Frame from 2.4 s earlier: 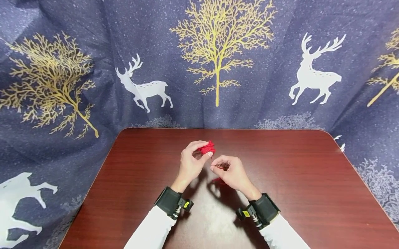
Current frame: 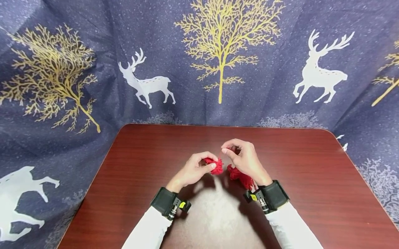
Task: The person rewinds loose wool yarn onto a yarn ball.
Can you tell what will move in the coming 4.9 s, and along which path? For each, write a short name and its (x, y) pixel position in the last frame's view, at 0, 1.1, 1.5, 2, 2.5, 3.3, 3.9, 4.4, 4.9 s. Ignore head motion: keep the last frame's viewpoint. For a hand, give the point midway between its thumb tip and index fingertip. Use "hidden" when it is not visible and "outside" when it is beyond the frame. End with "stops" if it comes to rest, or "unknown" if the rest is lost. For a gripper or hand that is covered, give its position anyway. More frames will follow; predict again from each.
red yarn ball: (214, 165) (207, 150) (206, 150) (211, 164) (214, 169) (214, 168) (217, 175) (213, 167) (210, 155)
loose red yarn tangle: (240, 176) (227, 168) (224, 174) (235, 178) (235, 178) (233, 175) (228, 173) (227, 175) (223, 176)
left hand: (217, 165) (207, 147) (207, 148) (215, 164) (216, 169) (214, 163) (215, 169) (216, 164) (211, 154)
right hand: (222, 150) (213, 163) (213, 165) (220, 160) (218, 161) (219, 155) (216, 157) (217, 160) (215, 165)

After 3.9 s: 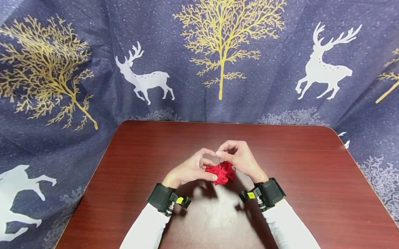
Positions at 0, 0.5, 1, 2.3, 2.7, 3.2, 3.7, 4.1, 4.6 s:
red yarn ball: (218, 173) (214, 165) (211, 152) (209, 168) (215, 169) (213, 161) (201, 145) (201, 149) (200, 150)
loose red yarn tangle: (229, 171) (227, 173) (223, 174) (236, 164) (232, 164) (226, 171) (222, 179) stops
left hand: (215, 167) (216, 162) (211, 152) (212, 170) (216, 170) (212, 160) (202, 144) (202, 147) (201, 149)
right hand: (217, 155) (217, 157) (216, 163) (229, 145) (224, 144) (215, 156) (211, 167) (211, 171) (212, 174)

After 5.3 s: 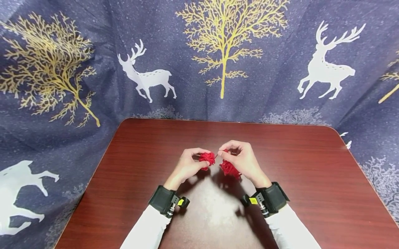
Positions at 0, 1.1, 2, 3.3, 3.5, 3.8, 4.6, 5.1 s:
red yarn ball: (207, 160) (203, 137) (208, 157) (201, 134) (200, 135) (204, 144) (218, 159) (210, 133)
loose red yarn tangle: (231, 169) (224, 169) (237, 162) (227, 172) (227, 171) (232, 167) (238, 159) (232, 167)
left hand: (210, 159) (200, 136) (210, 158) (199, 133) (200, 134) (205, 144) (216, 159) (207, 133)
right hand: (218, 153) (215, 155) (228, 145) (216, 158) (216, 157) (220, 151) (233, 139) (220, 151)

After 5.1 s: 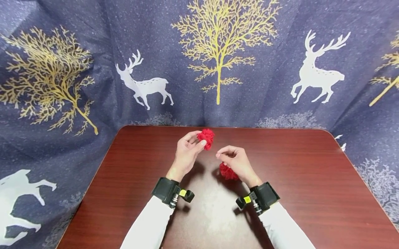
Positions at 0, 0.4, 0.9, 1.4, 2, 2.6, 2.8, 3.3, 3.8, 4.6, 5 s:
red yarn ball: (206, 138) (195, 134) (197, 143) (214, 169) (214, 152) (204, 142) (202, 143) (204, 157) (216, 172) (206, 140) (197, 136)
loose red yarn tangle: (228, 172) (228, 175) (235, 172) (236, 165) (229, 172) (226, 177) (227, 177) (235, 169) (236, 164) (228, 175) (228, 179)
left hand: (203, 138) (194, 133) (197, 143) (214, 169) (212, 151) (203, 141) (203, 143) (206, 158) (216, 173) (203, 139) (195, 136)
right hand: (217, 155) (215, 160) (223, 156) (230, 145) (220, 153) (214, 161) (215, 162) (226, 152) (232, 144) (217, 159) (216, 165)

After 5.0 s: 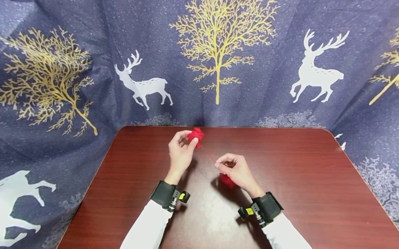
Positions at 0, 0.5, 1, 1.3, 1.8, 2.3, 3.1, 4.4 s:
red yarn ball: (196, 136) (202, 154) (209, 170) (213, 170) (207, 146) (201, 141) (203, 165) (194, 135)
loose red yarn tangle: (228, 178) (236, 172) (238, 166) (237, 168) (227, 177) (225, 179) (236, 168) (229, 174)
left hand: (194, 136) (203, 155) (210, 171) (212, 170) (204, 146) (203, 142) (207, 167) (192, 136)
right hand: (215, 165) (226, 156) (236, 144) (233, 145) (216, 158) (210, 166) (232, 148) (218, 164)

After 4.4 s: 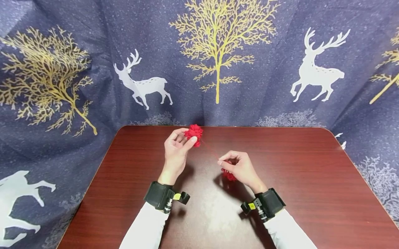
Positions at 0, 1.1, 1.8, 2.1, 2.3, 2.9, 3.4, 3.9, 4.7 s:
red yarn ball: (194, 134) (205, 178) (210, 158) (200, 141) (197, 137) (197, 149) (203, 164) (213, 178) (213, 137)
loose red yarn tangle: (229, 174) (240, 163) (233, 169) (229, 174) (228, 177) (233, 175) (238, 169) (238, 163) (227, 173)
left hand: (192, 135) (207, 183) (207, 161) (198, 142) (196, 138) (199, 150) (205, 166) (215, 181) (211, 138)
right hand: (218, 163) (233, 148) (225, 152) (219, 161) (216, 166) (220, 166) (229, 154) (236, 143) (216, 154)

